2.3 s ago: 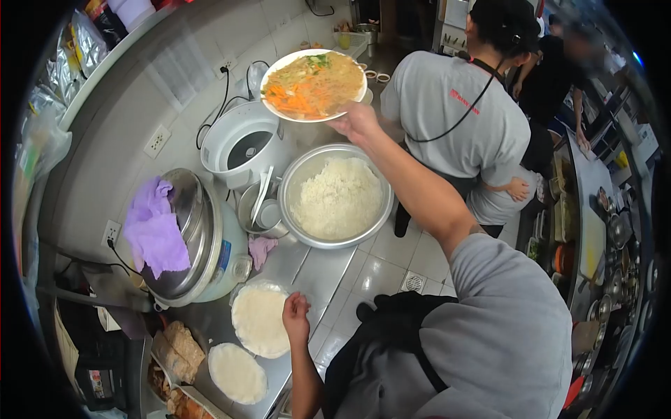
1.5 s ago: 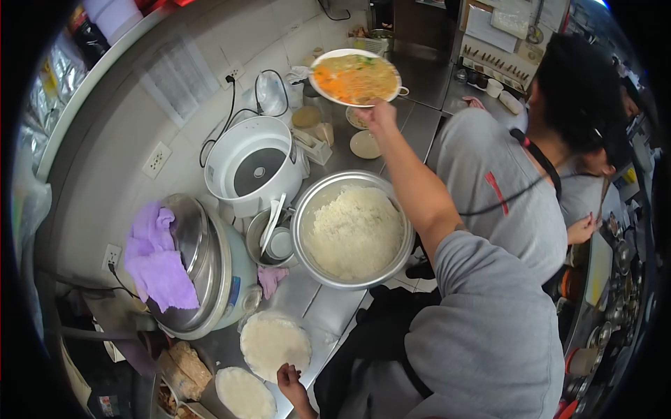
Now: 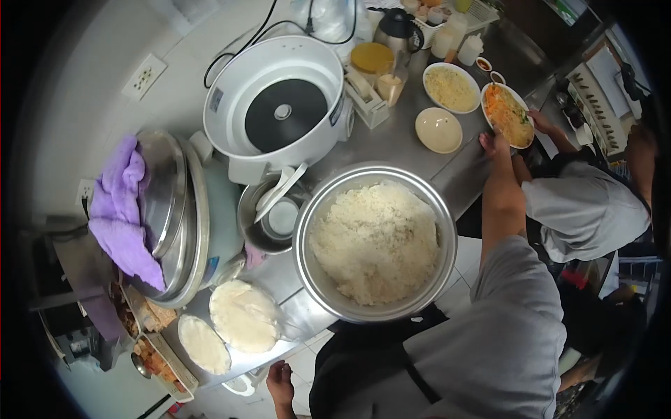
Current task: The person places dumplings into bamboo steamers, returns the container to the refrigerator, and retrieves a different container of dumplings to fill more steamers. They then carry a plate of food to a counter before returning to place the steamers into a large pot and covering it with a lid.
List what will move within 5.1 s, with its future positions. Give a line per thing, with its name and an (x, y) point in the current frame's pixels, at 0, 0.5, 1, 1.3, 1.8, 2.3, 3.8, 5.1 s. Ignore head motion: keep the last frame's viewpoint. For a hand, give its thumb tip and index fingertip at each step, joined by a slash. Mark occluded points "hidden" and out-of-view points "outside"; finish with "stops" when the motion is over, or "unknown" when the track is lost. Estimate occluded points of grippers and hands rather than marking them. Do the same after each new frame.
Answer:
left hand: (287, 366)/(285, 363) (297, 384)/(294, 381) outside outside outside outside outside outside
right hand: (497, 127)/(496, 129) (403, 175)/(397, 165) (249, 405)/(243, 402) outside outside outside outside outside

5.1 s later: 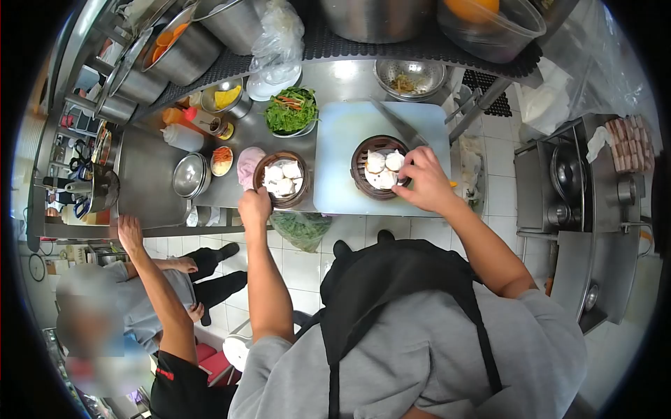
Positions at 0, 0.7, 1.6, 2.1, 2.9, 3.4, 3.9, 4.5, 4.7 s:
bamboo steamer with white dumplings: (282, 178) (384, 160) (411, 169) (498, 173) (584, 134) (587, 81) (583, 55) (580, 29) (575, 21)
bamboo steamer with white dumplings: (381, 167) (381, 188) hidden hidden hidden (580, 77) (576, 50) (570, 24) (564, 15)
bamboo steamer with pink dumplings: hidden hidden hidden hidden hidden (574, 80) (570, 51) (564, 24) (558, 16)
left hand: (262, 187)/(257, 197) (353, 155)/(346, 168) (365, 171)/(372, 162) (484, 172)/(477, 166) (577, 107)/(579, 115) (564, 48)/(561, 54) (559, 0)/outside outside outside
right hand: (399, 186)/(405, 179) (420, 157)/(418, 149) (458, 157)/(435, 150) (540, 160)/(522, 156) (599, 129)/(592, 125) (593, 79)/(588, 75) (588, 51)/(584, 49) (579, 23)/(577, 24) (573, 14)/(572, 15)

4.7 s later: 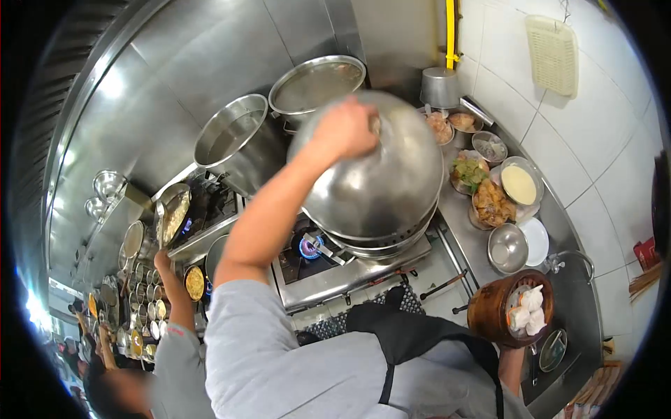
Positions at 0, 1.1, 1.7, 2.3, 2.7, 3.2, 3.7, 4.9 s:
bamboo steamer with white dumplings: (524, 309) (490, 248) (481, 261) (417, 160) (404, 186) (399, 202) stops
bamboo steamer with white dumplings: (494, 311) (461, 251) (444, 228) (420, 198) (406, 216) stops
bamboo steamer with pink dumplings: (477, 313) (450, 251) (439, 233) (425, 211) hidden hidden hidden hidden
domed steel lid: (367, 162) (267, 112) stops
empty steel bowl: (507, 248) (507, 248) (507, 248) (507, 248) (507, 248) (507, 248) (511, 258) (532, 317)
round white plate: (534, 242) (534, 242) (534, 242) (534, 242) (534, 242) (534, 242) (534, 242) (498, 257)
left hand: (369, 133)/(372, 117) (398, 207)/(397, 202) (425, 219)/(424, 227) (378, 165)/(393, 173) (375, 191)/(388, 192) (368, 206)/(375, 202) (482, 231)/(479, 228) (482, 256)/(474, 261)
right hand: (522, 304)/(519, 291) (491, 250)/(483, 239) (489, 258)/(477, 248) (455, 146)/(437, 155) (416, 157)/(403, 169) (416, 171)/(416, 183) (502, 287)/(501, 282) (522, 328)/(524, 325)

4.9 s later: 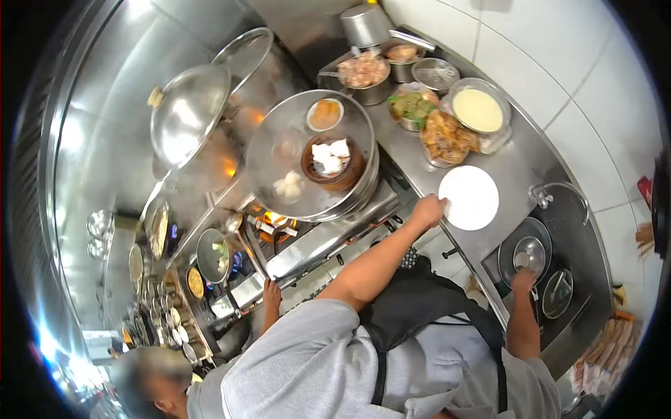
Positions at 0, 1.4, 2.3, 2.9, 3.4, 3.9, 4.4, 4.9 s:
metal tongs with orange handles: hidden (408, 135) (269, 90) (272, 88) (263, 46) (543, 98) (547, 190) (382, 132)
bamboo steamer with reddish-brown food: (288, 148) (288, 148) (288, 148) (277, 138) (265, 128) (438, 162) (471, 196) (469, 200)
left hand: (445, 200)/(438, 205) (405, 182)/(360, 108) (185, 313)/(188, 312) (188, 308)/(193, 307) (192, 277)/(191, 272) (284, 211)/(285, 208) (309, 222)/(309, 217) (206, 251)/(209, 248)
right hand: (518, 270)/(521, 266) (364, 188)/(370, 140) (253, 111)/(260, 111) (258, 108)/(268, 112) (242, 70)/(249, 75) (501, 93)/(511, 114) (523, 183)/(526, 189) (327, 163)/(314, 153)

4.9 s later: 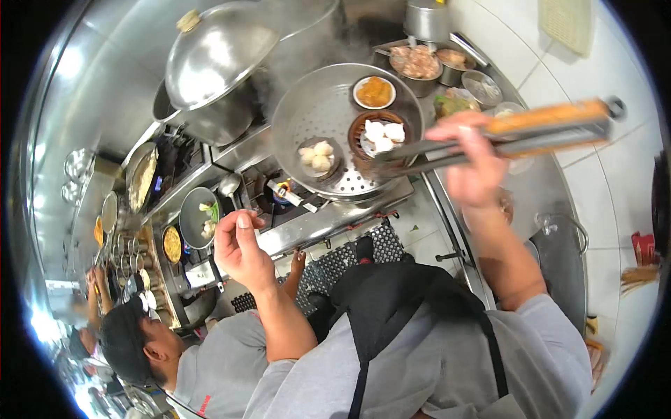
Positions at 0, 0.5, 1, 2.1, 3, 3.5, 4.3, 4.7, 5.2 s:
domed steel lid: (220, 54) (220, 54) (220, 54) (220, 54) (220, 54) (220, 54) (222, 51) (340, 68) (366, 117)
metal tongs with orange handles: (498, 136) (336, 119) (449, 41) (592, 209) (589, 220) (425, 235) (430, 224) hidden hidden
dark steamer with cooked dumplings: (318, 158) (318, 158) (315, 110) (505, 200) (504, 203) (504, 203) (504, 203) (504, 203) hidden
left hand: (242, 217)/(245, 213) (203, 241)/(206, 238) (226, 170)/(225, 159) (492, 197)/(493, 185) (485, 207)/(486, 189) (284, 99)/(275, 93) (200, 15)/(194, 14) (303, 22)/(296, 2) (350, 80)/(338, 66)
right hand: (452, 148)/(443, 133) (307, 135)/(314, 139) (368, 38)/(371, 64) (575, 195)/(573, 206) (565, 212)/(562, 217) (420, 248)/(437, 221) (428, 246)/(445, 234) (469, 154)/(468, 146) (445, 67)/(442, 68)

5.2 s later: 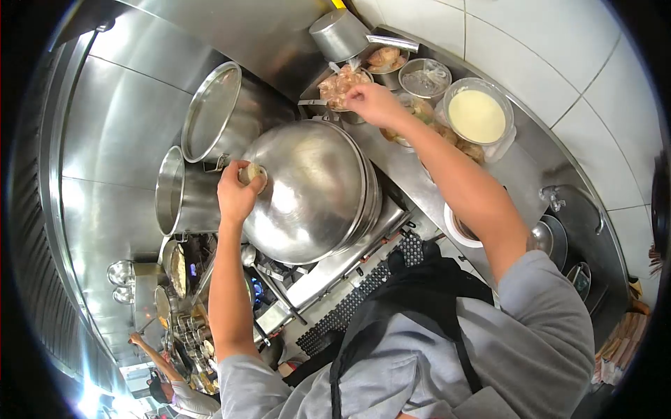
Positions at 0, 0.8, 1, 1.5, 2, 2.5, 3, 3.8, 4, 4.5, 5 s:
domed steel lid: (301, 191) (300, 188) (298, 187) (289, 194) (287, 191) (301, 189) (302, 187) (302, 186) (301, 188) (301, 188) hidden
round white plate: (458, 228) (458, 228) (458, 228) (458, 228) (458, 228) (458, 228) (458, 228) (458, 228) (458, 228) (470, 219) (488, 303)
bamboo steamer with reddish-brown food: (472, 218) (472, 218) (472, 218) (472, 218) (472, 218) (472, 218) (472, 218) (472, 218) (472, 218) (465, 223) (489, 296)
dark steamer with cooked dumplings: (485, 208) (485, 208) (485, 208) (485, 208) (485, 208) (485, 208) (485, 208) (485, 208) (485, 208) (483, 205) (515, 294)
large perforated steel steamer pot: (327, 195) (324, 194) (323, 194) (315, 200) (312, 197) (322, 194) (323, 193) (324, 193) (322, 198) (322, 198) hidden
left hand: (260, 178)/(248, 168) (254, 267)/(264, 270) (253, 270)/(262, 272) (238, 274)/(250, 278) (241, 273)/(249, 278) (254, 268)/(263, 273) (258, 270)/(266, 274) (256, 273)/(269, 279) (296, 290)/(304, 298) (453, 210)/(454, 203) (476, 290)/(492, 270)
right hand: (347, 103)/(350, 101) (312, 106)/(316, 108) (313, 110)/(318, 110) (304, 113)/(306, 115) (296, 108)/(303, 110) (311, 106)/(313, 107) (303, 103)/(311, 105) (303, 108)/(306, 109) (334, 98)/(343, 95) (514, 208)/(506, 205) (536, 311)/(528, 297)

